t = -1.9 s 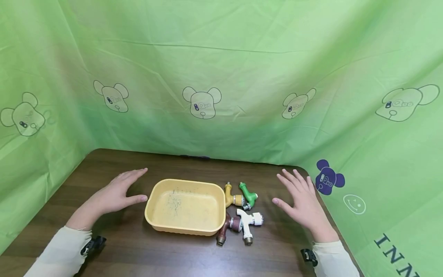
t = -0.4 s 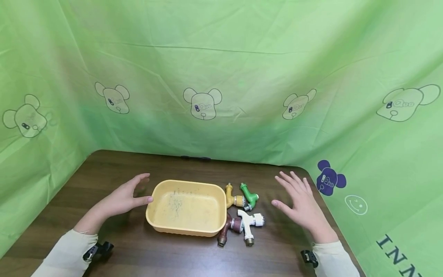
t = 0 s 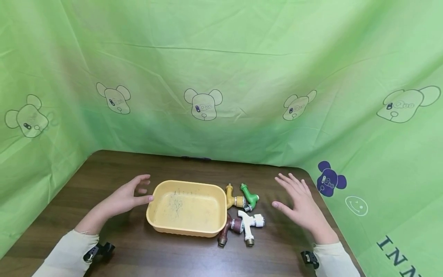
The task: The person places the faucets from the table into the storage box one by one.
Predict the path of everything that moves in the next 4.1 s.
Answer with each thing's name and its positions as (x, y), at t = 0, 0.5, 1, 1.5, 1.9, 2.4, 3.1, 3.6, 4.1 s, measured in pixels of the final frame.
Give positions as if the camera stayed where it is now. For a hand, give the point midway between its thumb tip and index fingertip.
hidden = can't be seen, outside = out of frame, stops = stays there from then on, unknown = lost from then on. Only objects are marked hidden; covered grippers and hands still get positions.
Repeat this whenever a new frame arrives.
left hand: (164, 186) (167, 189) (168, 191) stops
right hand: (286, 190) (284, 192) (283, 193) (282, 195) (281, 197) (279, 199) (277, 202) (274, 206) (272, 209)

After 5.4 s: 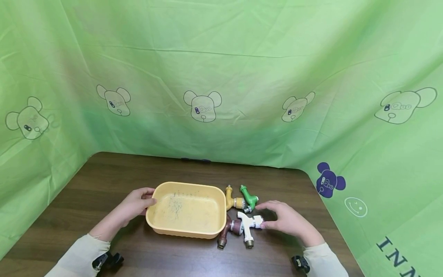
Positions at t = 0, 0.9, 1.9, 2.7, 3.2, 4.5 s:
white faucet: (248, 223) (248, 223) (248, 223) (248, 223) (249, 222) (248, 212)

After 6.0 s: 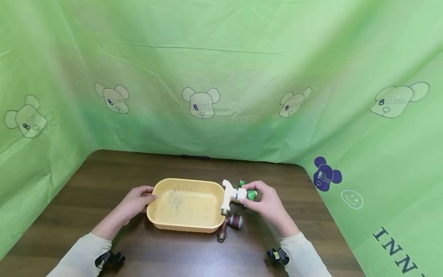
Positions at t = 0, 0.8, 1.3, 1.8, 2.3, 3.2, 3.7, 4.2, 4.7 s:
white faucet: (230, 194) (221, 192) (214, 192) (207, 191) (199, 190) (186, 190) (179, 192) (173, 192) (171, 192)
right hand: (253, 195) (243, 194) (237, 193) (230, 192) (222, 190) (210, 190) (203, 193) (197, 192) (194, 192)

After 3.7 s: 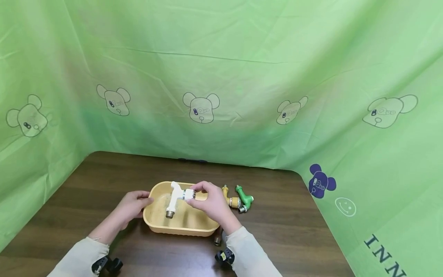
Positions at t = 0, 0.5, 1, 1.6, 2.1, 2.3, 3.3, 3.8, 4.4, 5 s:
white faucet: (177, 195) (171, 194) (169, 194) (166, 196) (163, 198) (163, 199) (161, 203) stops
right hand: (201, 196) (194, 194) (191, 195) (188, 196) (184, 198) (184, 198) (181, 203) stops

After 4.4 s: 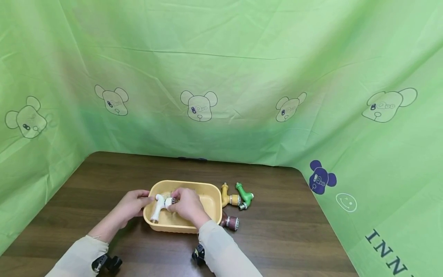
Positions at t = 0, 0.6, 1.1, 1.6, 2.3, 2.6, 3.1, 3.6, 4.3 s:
right hand: (181, 203) (181, 204) (182, 206) (182, 207) (182, 203) (184, 201) (188, 195) (193, 194) (203, 194)

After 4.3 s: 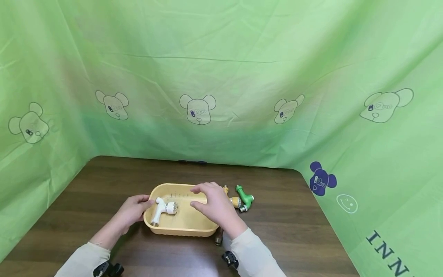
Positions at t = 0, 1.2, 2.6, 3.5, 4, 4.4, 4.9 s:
maroon faucet: (220, 235) (220, 235) (220, 235) (220, 235) (220, 235) (220, 235) (223, 224)
right hand: (202, 196) (225, 199) (241, 208) (242, 211) (243, 215) (242, 219) (242, 221)

